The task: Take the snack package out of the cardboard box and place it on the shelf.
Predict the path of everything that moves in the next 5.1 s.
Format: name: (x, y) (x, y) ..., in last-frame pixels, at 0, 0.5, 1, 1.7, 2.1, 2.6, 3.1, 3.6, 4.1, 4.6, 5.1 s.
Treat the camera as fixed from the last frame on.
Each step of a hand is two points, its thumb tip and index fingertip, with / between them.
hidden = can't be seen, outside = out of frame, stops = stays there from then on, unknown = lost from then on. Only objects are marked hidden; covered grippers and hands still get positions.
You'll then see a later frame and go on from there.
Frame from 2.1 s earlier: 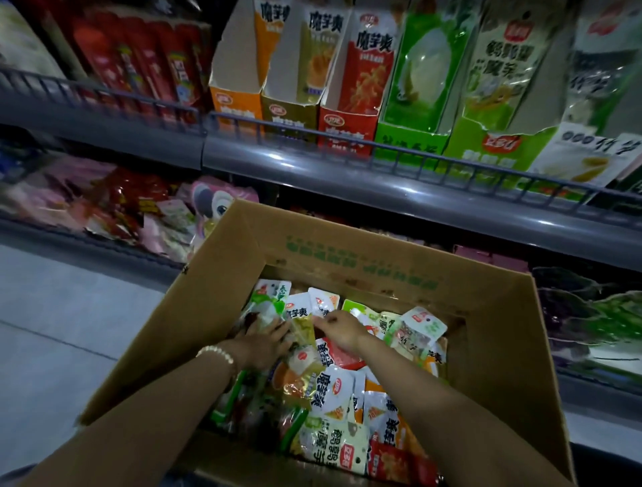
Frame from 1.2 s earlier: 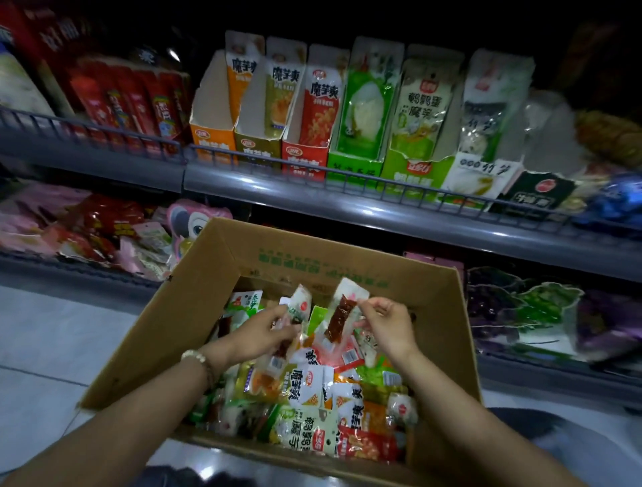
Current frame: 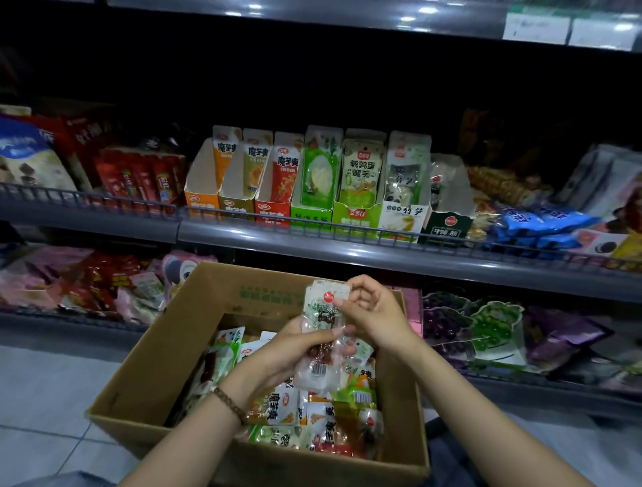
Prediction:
clear packet of brown spicy snack: (323, 336) (388, 295) (460, 212) (436, 195) (434, 197) (443, 190) stops
clear packet of brown spicy snack: (311, 336) (384, 305) hidden hidden hidden hidden hidden hidden hidden hidden hidden
red konjac snack packet: (306, 376) (306, 376) (306, 376) (306, 376) (306, 376) (306, 376) (306, 376) (306, 376) (306, 376) (308, 368) (300, 311)
left hand: (342, 332)/(346, 319) (412, 294)/(416, 285) (474, 212)/(472, 214) (444, 212)/(432, 170) (444, 212)/(431, 169) (443, 210)/(427, 173) (366, 258)/(345, 226) (263, 343)/(249, 321) (305, 361)/(290, 349) (304, 373)/(307, 356) (300, 309)/(300, 306)
right hand: (334, 304)/(341, 292) (405, 264)/(407, 263) (478, 194)/(478, 184) (440, 181)/(440, 174) (431, 191)/(432, 168) (449, 182)/(451, 155) (408, 247)/(405, 217) (328, 346)/(335, 335) (324, 361)/(332, 362) (312, 367)/(323, 361) (306, 309)/(306, 315)

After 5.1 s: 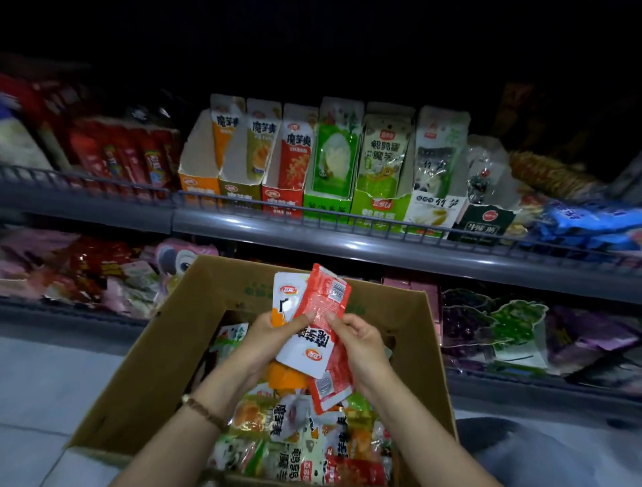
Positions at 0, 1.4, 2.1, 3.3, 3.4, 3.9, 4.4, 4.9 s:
red konjac snack packet: (317, 319) (367, 304) (346, 303) (308, 286) (309, 278) (306, 252) (274, 193) (311, 98)
red konjac snack packet: (332, 374) (291, 309) (324, 311) (286, 286) (284, 277) (298, 257) (269, 196) (310, 105)
orange konjac snack packet: (289, 331) (263, 308) (294, 303) (275, 270) (269, 258) (261, 246) (236, 181) (223, 134)
left hand: (317, 318)/(315, 313) (290, 295)/(300, 304) (342, 327)/(335, 305) (301, 265)/(304, 277) (288, 251)/(297, 268) (307, 264)/(291, 247) (272, 195)/(259, 177) (238, 128)/(240, 126)
right hand: (323, 317)/(322, 322) (370, 308)/(374, 302) (348, 277)/(362, 268) (309, 261)/(328, 233) (312, 256)/(332, 229) (315, 221)/(337, 182) (297, 174)/(292, 157) (318, 102)/(332, 98)

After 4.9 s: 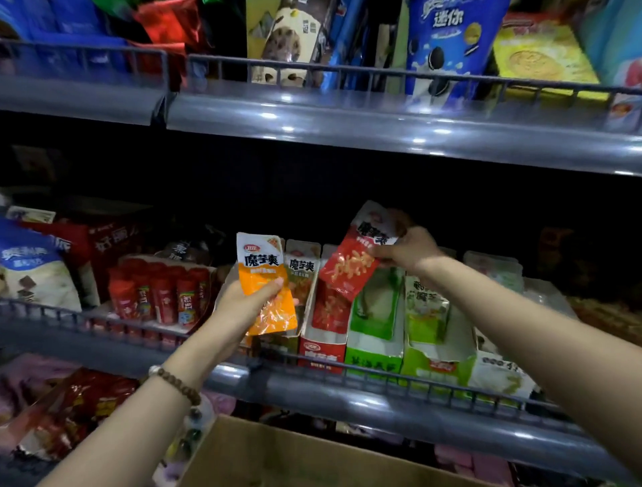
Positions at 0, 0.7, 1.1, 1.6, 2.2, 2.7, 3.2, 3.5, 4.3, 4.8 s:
red konjac snack packet: (359, 251) (334, 294) stops
red konjac snack packet: (355, 253) (334, 294) hidden hidden hidden hidden hidden hidden hidden hidden
orange konjac snack packet: (266, 284) (287, 293) (291, 289) (269, 235) (263, 273) (263, 267) stops
left hand: (283, 282)/(286, 279) (303, 291)/(302, 288) (297, 289)/(295, 292) (243, 295)/(229, 277) (249, 297)/(230, 274) (257, 353)/(245, 310) outside outside outside outside
right hand: (364, 252)/(376, 246) (339, 278)/(343, 249) (301, 262)/(297, 240) (275, 217)/(284, 204) (267, 249)/(275, 230) (317, 331)/(322, 292) outside outside outside outside

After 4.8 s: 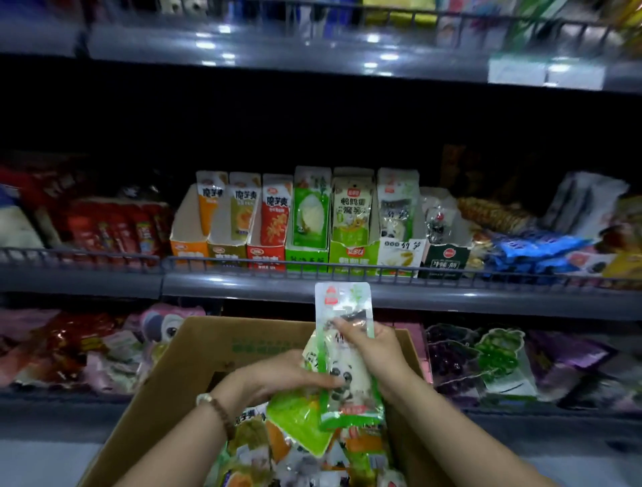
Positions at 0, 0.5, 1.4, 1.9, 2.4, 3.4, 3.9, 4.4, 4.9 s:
green and clear bamboo shoot packet: (347, 354) (380, 276) (437, 180) (395, 213) stops
green quail egg konjac packet: (304, 402) (328, 288) (350, 219) (350, 216) stops
left hand: (343, 385)/(343, 374) (363, 292)/(351, 282) (367, 195)/(327, 208) (367, 200)/(334, 209) (364, 210)/(355, 205) (349, 227)/(330, 201) (349, 227)/(325, 201) (299, 357)/(285, 324) (265, 400)/(255, 390)
right hand: (333, 326)/(335, 333) (395, 236)/(386, 243) (452, 179)/(467, 151) (405, 197)/(406, 184) (367, 177)/(362, 169) (351, 195)/(354, 176) (358, 197)/(363, 169) (338, 347)/(336, 318) (313, 394)/(320, 389)

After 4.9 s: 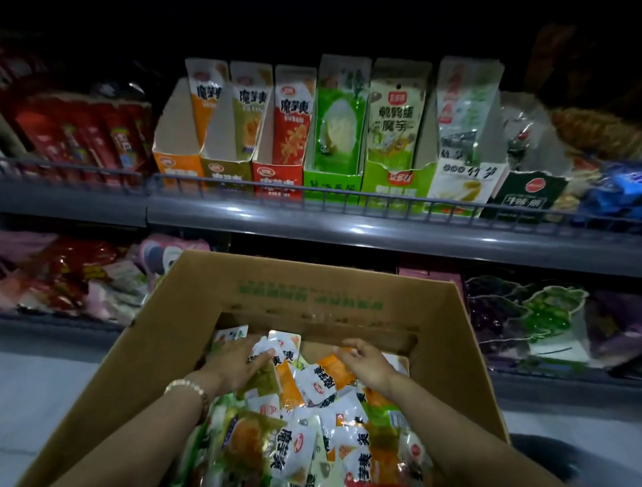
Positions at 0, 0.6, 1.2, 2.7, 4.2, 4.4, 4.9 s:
pair of orange konjac snack packets: (327, 377) (328, 373) (345, 359) (337, 325) (241, 272) (253, 238) (189, 175)
green quail egg konjac packet: hidden hidden (287, 326) (269, 313) (197, 310) (202, 261) (141, 207)
left hand: (275, 349)/(265, 335) (284, 357)/(275, 335) (294, 314)/(277, 334) (304, 289)/(313, 287) (252, 271)/(261, 270) (243, 274)/(247, 247) (171, 191)/(167, 176)
right hand: (331, 346)/(338, 339) (322, 379)/(327, 360) (341, 337)/(337, 339) (340, 303)/(328, 299) (260, 227)/(270, 181) (283, 187)/(298, 151) (243, 153)/(266, 132)

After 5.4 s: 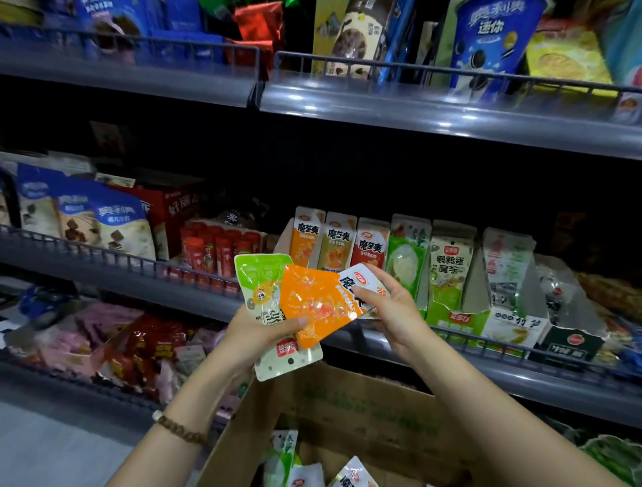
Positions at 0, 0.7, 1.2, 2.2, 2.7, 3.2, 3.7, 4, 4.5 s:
pair of orange konjac snack packets: (329, 300) (338, 314) (330, 276) (301, 244) (305, 240) (309, 236) stops
green quail egg konjac packet: (276, 316) (279, 321) (282, 298) (265, 246) (344, 231) (511, 244) (451, 276) (449, 277) (464, 275)
left hand: (312, 323)/(300, 303) (304, 312)/(297, 302) (298, 280)/(298, 280) (267, 226)/(273, 226) (348, 227)/(348, 225) (441, 269)/(422, 258) (446, 284)/(433, 260) (442, 286)/(429, 261) (462, 299)/(437, 265)
right hand: (350, 289)/(359, 263) (354, 321)/(357, 281) (351, 273)/(354, 259) (307, 225)/(306, 200) (371, 248)/(364, 246) (534, 235)/(532, 230) (455, 253)/(454, 243) (451, 259)/(453, 235) (474, 281)/(475, 247)

